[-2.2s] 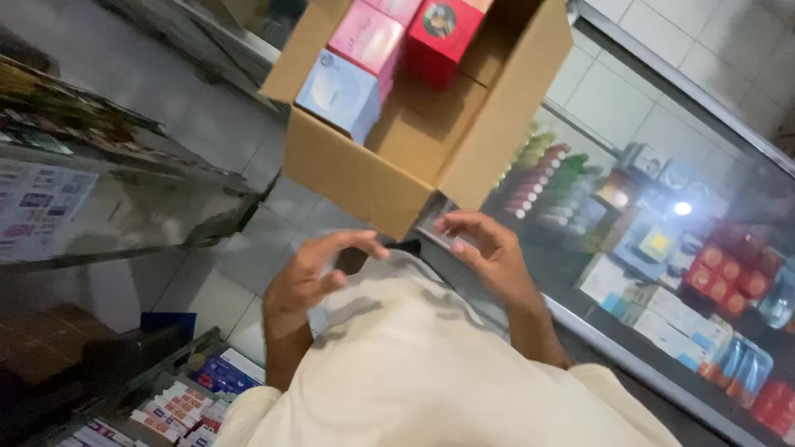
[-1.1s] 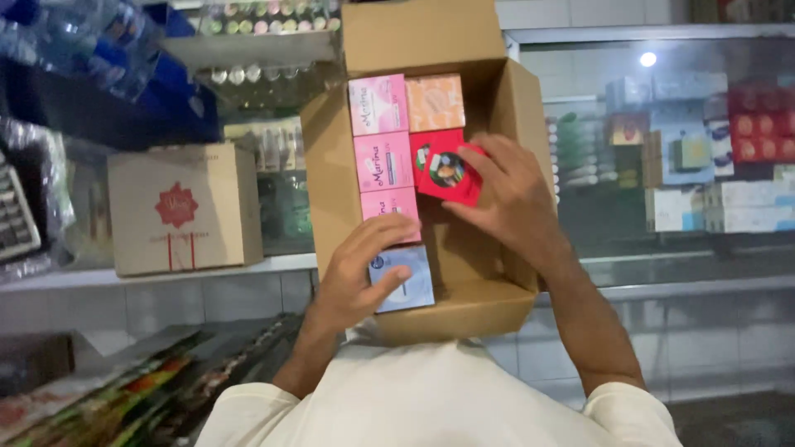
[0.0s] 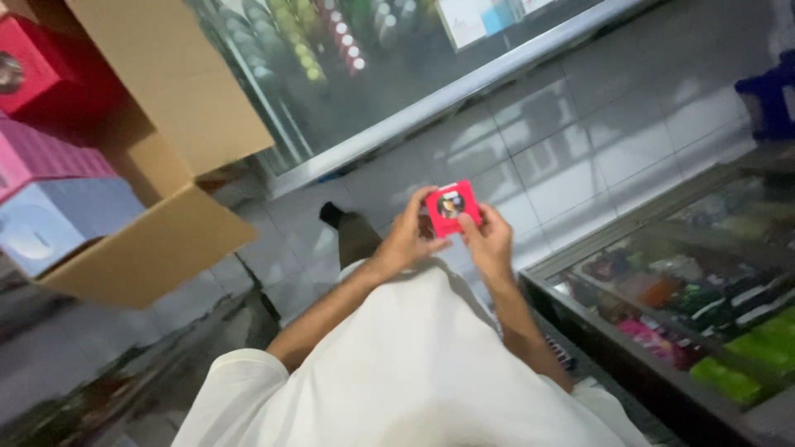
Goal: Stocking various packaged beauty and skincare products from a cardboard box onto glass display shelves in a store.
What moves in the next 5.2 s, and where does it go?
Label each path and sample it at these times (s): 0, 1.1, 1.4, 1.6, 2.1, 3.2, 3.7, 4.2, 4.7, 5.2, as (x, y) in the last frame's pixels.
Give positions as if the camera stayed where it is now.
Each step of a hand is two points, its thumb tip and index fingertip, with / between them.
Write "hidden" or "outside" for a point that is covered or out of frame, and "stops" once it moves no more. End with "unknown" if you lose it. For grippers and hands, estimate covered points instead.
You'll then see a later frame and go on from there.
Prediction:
small red cosmetic box: (452, 207) (419, 3) outside outside outside outside outside stops
small red cosmetic box: (15, 68) (15, 68) (15, 68) (15, 68) (15, 68) (15, 68) (15, 68) (15, 68) (15, 68) (35, 30)
left hand: (448, 245)/(436, 189) (424, 11)/outside (416, 3)/outside outside outside outside (452, 117)/(439, 104) (406, 179)/(406, 176) (109, 337)/(124, 301) outside
right hand: (459, 218)/(466, 209) (435, 53)/(423, 16) (432, 45)/(420, 5) (434, 35)/outside (433, 30)/outside (433, 46)/(424, 2) (482, 124)/(458, 103) (451, 169)/(411, 173) (112, 75)/(54, 27) outside

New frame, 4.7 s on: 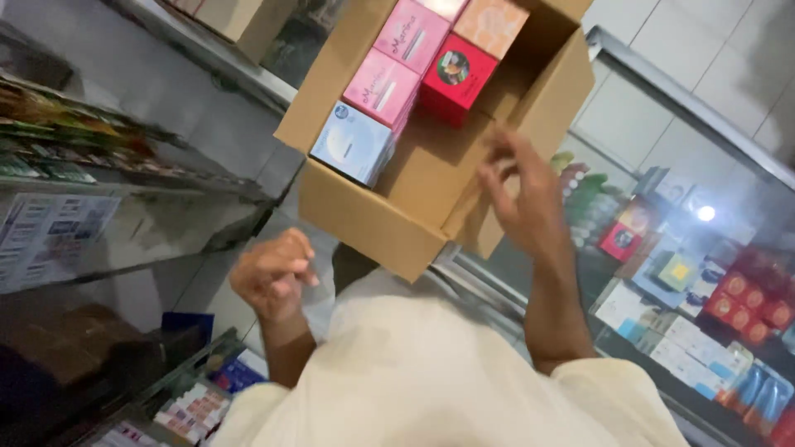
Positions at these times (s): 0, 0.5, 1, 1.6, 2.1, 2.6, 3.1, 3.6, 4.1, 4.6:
small red cosmetic box: (458, 71) (457, 66) (452, 94) (369, 307) (444, 410) (545, 310) (599, 271) (597, 262) stops
left hand: (288, 291)/(311, 267) (306, 62)/(335, 64) (360, 30)/(384, 7) (340, 298)/(388, 280) (417, 436)/(451, 389) (537, 327)/(552, 299) (612, 298)/(612, 254) (583, 271)/(602, 243) (595, 258)/(598, 236) (595, 258)/(598, 241)
right hand: (477, 168)/(493, 125) (459, 64)/(472, 37) (453, 76)/(492, 56) (370, 333)/(389, 320) (445, 424)/(447, 418) (534, 327)/(531, 327) (564, 293)/(586, 282) (564, 291)/(595, 276) (571, 289)/(605, 276) (568, 288)/(603, 274)

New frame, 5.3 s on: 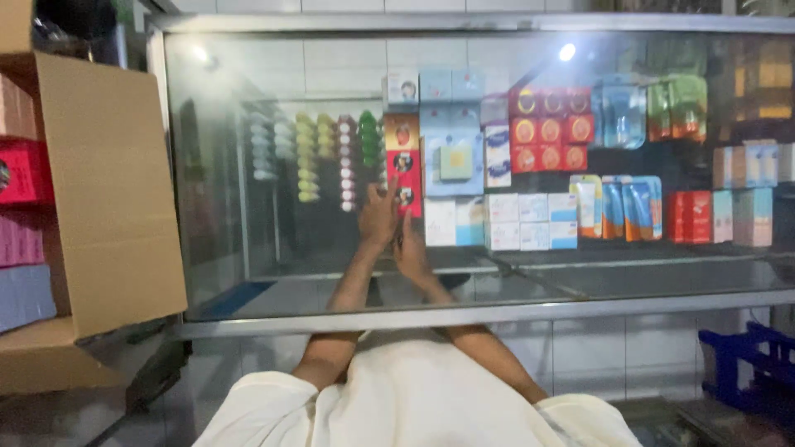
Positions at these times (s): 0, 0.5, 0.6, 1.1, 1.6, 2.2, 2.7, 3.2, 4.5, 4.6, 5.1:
small red cosmetic box: (15, 173) (15, 173) (15, 173) (15, 173) (15, 173) (15, 173) (15, 173) (15, 173) outside outside (191, 431)
left hand: (395, 201)/(396, 177) (402, 205)/(399, 183) (400, 206)/(399, 184) (399, 206)/(398, 185) (383, 206)/(355, 182) (333, 307)/(331, 294) (272, 408)/(282, 381) outside outside outside outside/(100, 443)
right hand: (397, 244)/(407, 208) (400, 248)/(409, 218) (401, 248)/(412, 219) (400, 248)/(408, 219) (395, 248)/(412, 219) (319, 319)/(334, 310) outside/(265, 416) (52, 368)/outside outside outside/(3, 278) (213, 444)/(220, 411)

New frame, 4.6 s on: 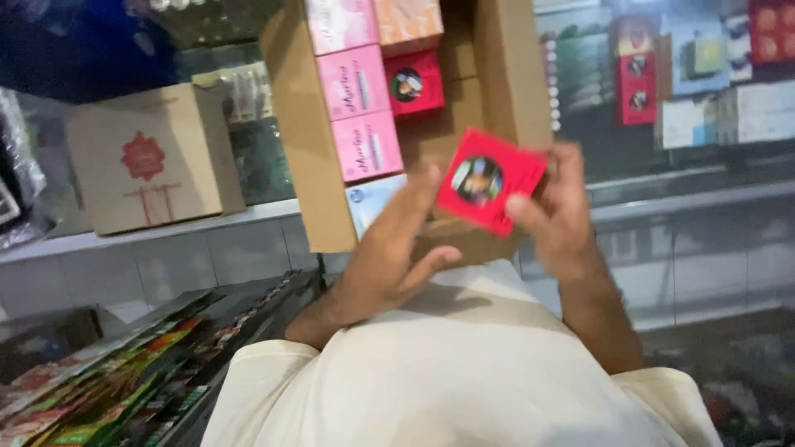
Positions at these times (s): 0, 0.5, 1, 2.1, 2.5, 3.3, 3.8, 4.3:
small red cosmetic box: (489, 181) (678, 305) (703, 262) (662, 62) (667, 55) (663, 62) (663, 55) (669, 57)
left hand: (458, 254)/(436, 176) (669, 327)/(691, 285) (681, 269)/(666, 242) (634, 69)/(619, 58) (650, 59)/(628, 66) (634, 66)/(619, 63) (623, 67)/(617, 59) (640, 63)/(624, 59)
right hand: (512, 201)/(535, 158) (660, 313)/(645, 287) (705, 267)/(699, 262) (655, 106)/(663, 81) (654, 103)/(656, 76) (644, 111)/(649, 83) (646, 97)/(647, 78) (639, 102)/(639, 82)

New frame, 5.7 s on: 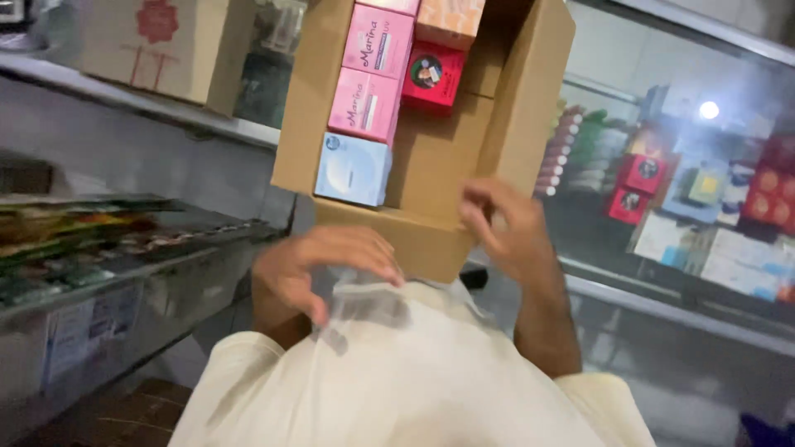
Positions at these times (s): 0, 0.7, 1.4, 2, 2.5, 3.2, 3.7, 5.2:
small red cosmetic box: (431, 73) (426, 69) (424, 80) (432, 113) (436, 228) (543, 384) (577, 352) (622, 218)
left hand: (320, 331)/(391, 278) (271, 89)/(331, 91) (273, 62)/(335, 78) (334, 106)/(350, 49) (411, 216)/(437, 182) (523, 433)/(549, 371) (565, 372)/(588, 344) (612, 233)/(631, 211)
right hand: (461, 207)/(460, 185) (431, 69)/(445, 74) (431, 72)/(463, 47) (445, 114)/(464, 85) (446, 248)/(477, 225) (547, 399)/(559, 380) (581, 361)/(581, 351) (623, 233)/(604, 233)

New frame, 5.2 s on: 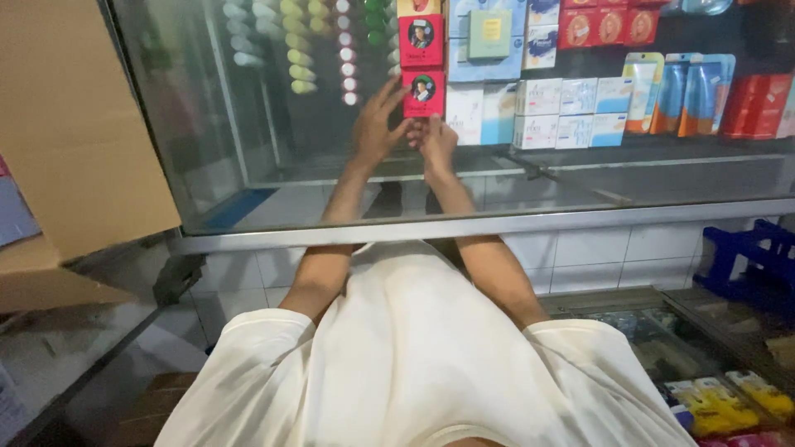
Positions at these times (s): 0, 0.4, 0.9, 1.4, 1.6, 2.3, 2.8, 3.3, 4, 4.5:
small red cosmetic box: (424, 93) (418, 88) (418, 91) (421, 94) (422, 93) (421, 92) (422, 95) (420, 99) (414, 107) (414, 107)
left hand: (409, 120)/(409, 86) (403, 103)/(400, 74) (411, 85)/(406, 55) (416, 88)/(412, 59) (417, 87)/(409, 59) (413, 83)/(414, 61) (409, 80)/(413, 62) (409, 88)/(414, 69) (401, 94)/(407, 74) (398, 202)/(394, 186)
right hand: (432, 112)/(416, 120) (433, 107)/(414, 119) (418, 120)/(414, 112) (419, 124)/(418, 110) (422, 122)/(418, 108) (426, 118)/(415, 109) (428, 118)/(417, 110) (435, 128)/(417, 116) (428, 161)/(410, 142) (462, 250)/(452, 242)

